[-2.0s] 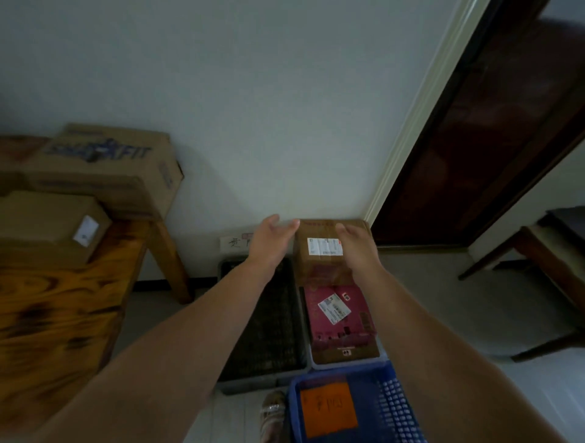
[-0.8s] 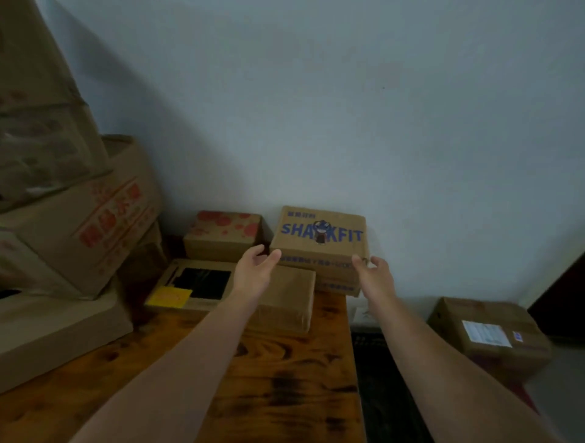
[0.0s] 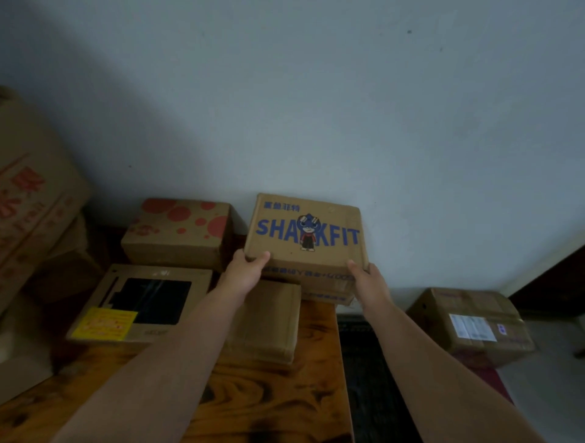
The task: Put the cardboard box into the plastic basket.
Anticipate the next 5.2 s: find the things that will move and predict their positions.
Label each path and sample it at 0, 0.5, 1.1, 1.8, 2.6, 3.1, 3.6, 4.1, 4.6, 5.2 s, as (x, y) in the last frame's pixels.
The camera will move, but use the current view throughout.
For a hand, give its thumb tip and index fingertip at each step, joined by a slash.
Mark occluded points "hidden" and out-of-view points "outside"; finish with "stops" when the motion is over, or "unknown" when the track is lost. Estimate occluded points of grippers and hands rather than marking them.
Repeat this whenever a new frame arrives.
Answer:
SHARKFIT cardboard box: (306, 245) (318, 226) (299, 230) (281, 274) (352, 303) (532, 392) outside (529, 410) (496, 394) (500, 399)
left hand: (265, 250)/(250, 249) (261, 246)/(250, 228) (229, 253)/(214, 213) (194, 237)/(194, 226) (265, 276)/(270, 270) (447, 353)/(444, 341) (542, 399)/(528, 384) (482, 393)/(478, 387) (457, 384)/(443, 380) (490, 364)/(466, 356)
right hand: (350, 261)/(353, 262) (369, 243)/(380, 229) (353, 253)/(370, 218) (340, 261)/(353, 227) (423, 289)/(423, 284) outside outside (577, 424)/(569, 415) (534, 404)/(531, 395) (566, 391)/(565, 383)

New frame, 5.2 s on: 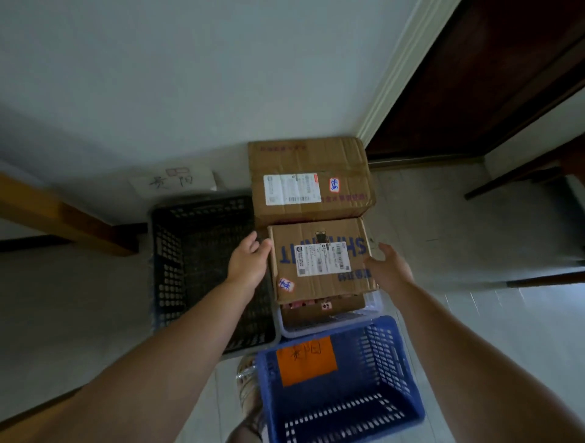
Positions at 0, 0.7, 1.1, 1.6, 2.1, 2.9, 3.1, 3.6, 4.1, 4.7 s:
left hand: (267, 240)/(252, 232) outside unknown
right hand: (364, 255)/(376, 243) outside/(251, 339) unknown

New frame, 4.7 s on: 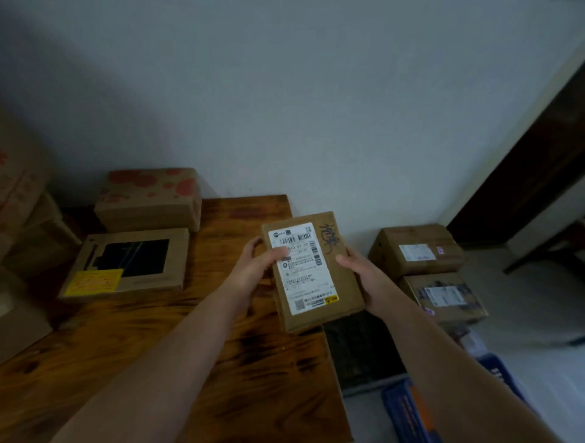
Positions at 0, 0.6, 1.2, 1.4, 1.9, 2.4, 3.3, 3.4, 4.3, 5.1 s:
small plain cardboard box: (313, 271) (469, 318) (447, 293) (436, 290) (434, 292) (424, 287) stops
cardboard box with red dots: (149, 198) (149, 198) (149, 198) (149, 198) (149, 198) (149, 198) (149, 198) (149, 198) (149, 198) (166, 189)
left hand: (288, 251)/(268, 237) (461, 297)/(445, 298) (436, 280)/(432, 281) (427, 277)/(422, 279) (425, 277)/(417, 281) (461, 253)/(447, 255) (377, 297)/(339, 283) (298, 310)/(264, 294) (83, 228)/(79, 226) (111, 202)/(102, 196)
right hand: (333, 259)/(325, 246) (500, 309)/(487, 306) (463, 287)/(460, 284) (453, 283)/(452, 281) (449, 285)/(449, 284) (495, 265)/(495, 263) (416, 267)/(406, 254) (355, 273)/(347, 260) (178, 222)/(192, 212) (178, 207)/(195, 189)

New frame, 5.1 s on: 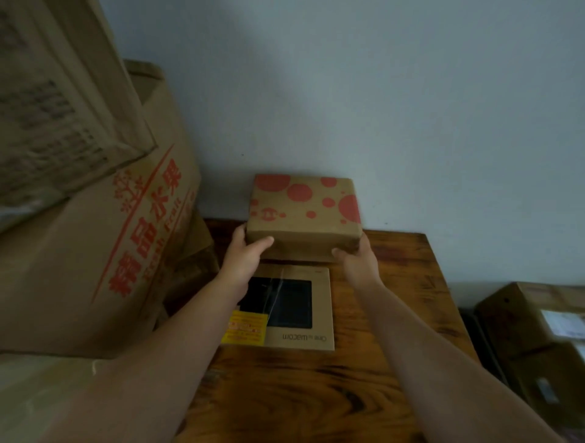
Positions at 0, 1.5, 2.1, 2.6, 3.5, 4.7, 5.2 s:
cardboard box with red dots: (304, 216) (350, 293) (353, 270) (389, 319) outside outside outside
left hand: (269, 236)/(253, 223) (278, 253)/(264, 261) (278, 272)/(264, 258) (360, 319)/(335, 299) outside outside outside
right hand: (335, 249)/(351, 227) (430, 270)/(403, 255) (422, 284)/(441, 254) (415, 328)/(437, 296) outside outside outside

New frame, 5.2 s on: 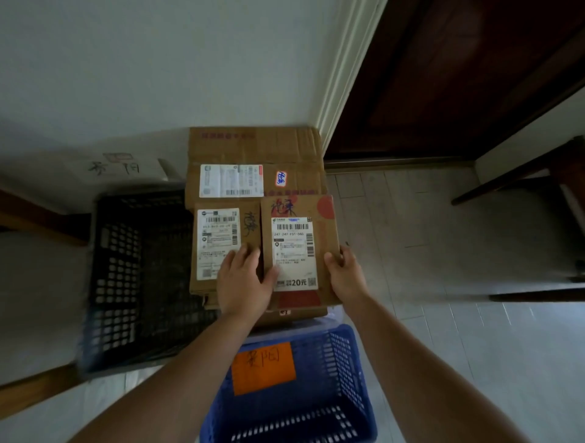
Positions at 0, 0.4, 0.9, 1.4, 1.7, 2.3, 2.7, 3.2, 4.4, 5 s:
left hand: (276, 260)/(253, 242) (268, 256)/(243, 232) (62, 200)/(79, 150) unknown
right hand: (327, 254)/(330, 247) (327, 254)/(360, 238) (169, 194)/(226, 184) unknown

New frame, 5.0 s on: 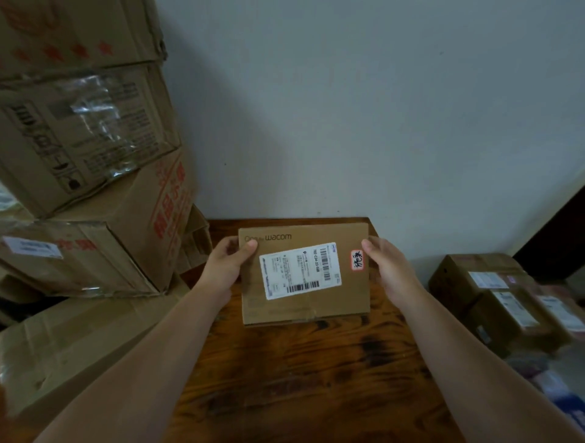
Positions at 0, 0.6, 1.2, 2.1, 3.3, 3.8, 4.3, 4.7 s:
flat Wacom tablet box: (304, 273) (298, 219) (313, 230) (564, 283) (512, 250) (497, 270) (503, 266) (495, 262)
left hand: (254, 239)/(250, 239) (274, 244)/(270, 249) (285, 241)/(281, 229) (522, 309)/(512, 296) (491, 248)/(479, 239) (486, 266)/(464, 262) (491, 267)/(470, 267) (493, 268)/(486, 267)
right hand: (359, 239)/(356, 238) (329, 258)/(328, 254) (354, 258)/(358, 243) outside (550, 256)/(548, 251) (523, 278)/(516, 269) (535, 272)/(530, 272) (524, 268)/(523, 271)

